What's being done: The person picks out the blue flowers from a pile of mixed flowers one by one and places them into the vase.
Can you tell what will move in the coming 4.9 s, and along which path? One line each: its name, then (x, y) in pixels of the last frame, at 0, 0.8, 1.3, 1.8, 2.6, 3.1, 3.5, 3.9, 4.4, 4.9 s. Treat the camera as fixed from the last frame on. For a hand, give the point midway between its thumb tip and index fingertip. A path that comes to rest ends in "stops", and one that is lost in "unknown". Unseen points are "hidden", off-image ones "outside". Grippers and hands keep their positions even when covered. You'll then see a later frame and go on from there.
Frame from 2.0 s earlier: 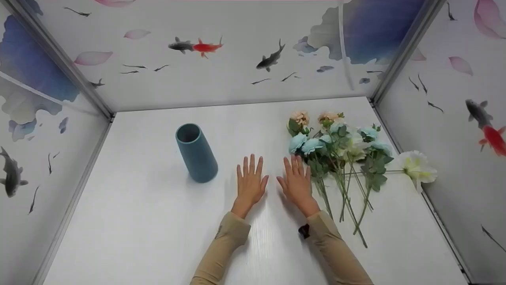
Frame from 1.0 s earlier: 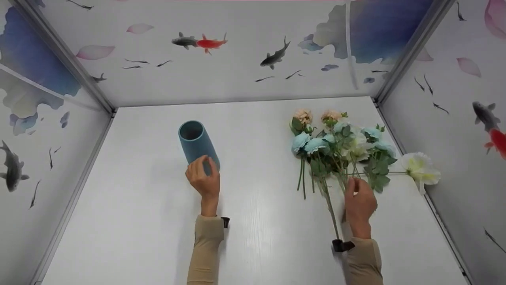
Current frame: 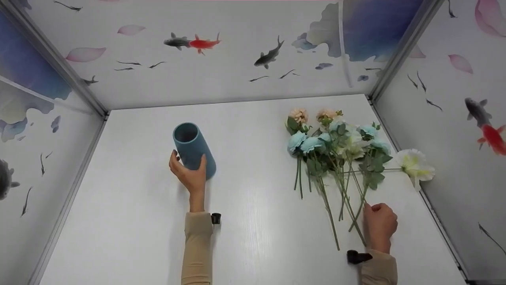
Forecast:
teal vase: (194, 151) (194, 151) (198, 152) (201, 154) (205, 155) (210, 157) stops
blue flower stem: (372, 164) (377, 164) (380, 162) (387, 159) (388, 145) (372, 139) (363, 137) (354, 137) (345, 137) (339, 136)
left hand: (194, 154) (195, 152) (199, 154) (202, 155) (206, 157) (211, 158) stops
right hand: (372, 209) (376, 218) (378, 213) (379, 210) (370, 202) (359, 199) (352, 198) (347, 199) (342, 199) (338, 199)

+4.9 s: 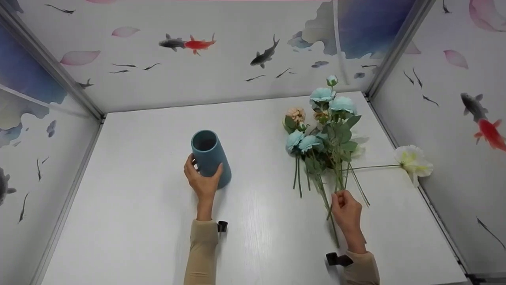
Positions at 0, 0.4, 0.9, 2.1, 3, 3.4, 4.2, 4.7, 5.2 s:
teal vase: (210, 158) (217, 160) (224, 162) (236, 165) (243, 168) (243, 168) (249, 169) stops
blue flower stem: (336, 134) (334, 133) (327, 131) (315, 131) (307, 131) (303, 132) (293, 134) (285, 136) (282, 136)
left hand: (212, 160) (218, 162) (225, 164) (236, 167) (243, 169) (244, 170) (290, 166) stops
right hand: (337, 197) (335, 196) (330, 196) (320, 197) (314, 198) (310, 199) (300, 204) (294, 207) (293, 207)

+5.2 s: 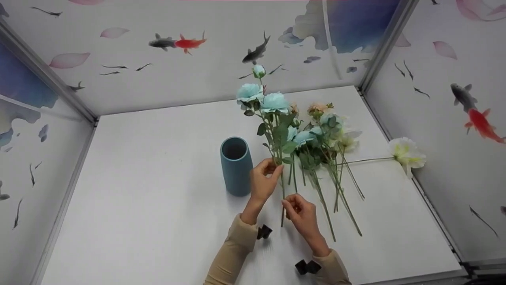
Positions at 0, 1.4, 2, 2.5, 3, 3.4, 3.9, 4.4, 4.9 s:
blue flower stem: (274, 132) (210, 118) (172, 116) (149, 125) (161, 122) (176, 119) (193, 120) (202, 123) (212, 127)
left hand: (285, 165) (245, 144) (222, 137) (206, 136) (211, 135) (219, 138) (227, 144) (230, 147) (235, 150)
right hand: (288, 203) (328, 205) (331, 207) stops

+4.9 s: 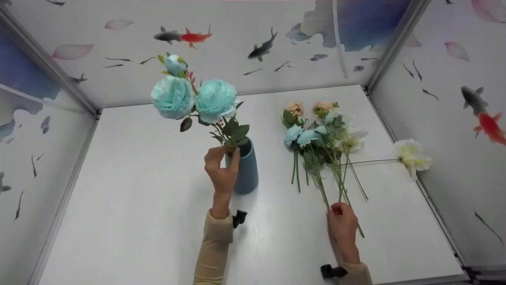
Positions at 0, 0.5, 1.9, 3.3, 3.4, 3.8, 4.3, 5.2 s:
blue flower stem: (217, 124) (222, 127) (218, 132) (214, 150) stops
left hand: (240, 148) (241, 152) (243, 153) (233, 147) (232, 149) (233, 151) (234, 165) (257, 175)
right hand: (334, 209) (334, 209) (335, 212) (350, 213) (350, 213) (348, 213) (347, 209) (345, 204)

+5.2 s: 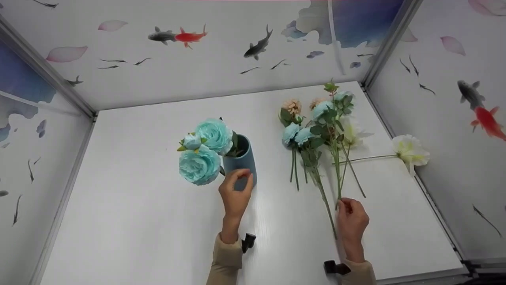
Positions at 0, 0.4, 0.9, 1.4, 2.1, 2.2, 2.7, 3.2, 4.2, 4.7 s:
blue flower stem: (331, 131) (328, 128) (322, 124) (313, 122) (304, 123) (302, 124) (293, 127) (290, 127) (277, 104) (268, 94)
left hand: (255, 174) (265, 174) (276, 174) (290, 173) (300, 166) (301, 164) (299, 162) (299, 163) (287, 150) (271, 137)
right hand: (344, 201) (338, 201) (330, 201) (320, 202) (312, 205) (311, 205) (305, 208) (302, 209) (331, 209) (331, 211)

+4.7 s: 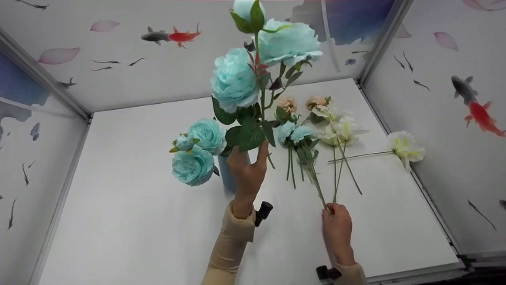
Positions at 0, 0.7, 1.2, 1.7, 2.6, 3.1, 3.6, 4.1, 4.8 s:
blue flower stem: (262, 93) (245, 83) (235, 81) (237, 89) (242, 110) (231, 110) (238, 110) (231, 114) (231, 117)
left hand: (264, 136) (244, 125) (236, 120) (237, 124) (242, 138) (239, 142) (237, 145) (234, 146) (237, 150)

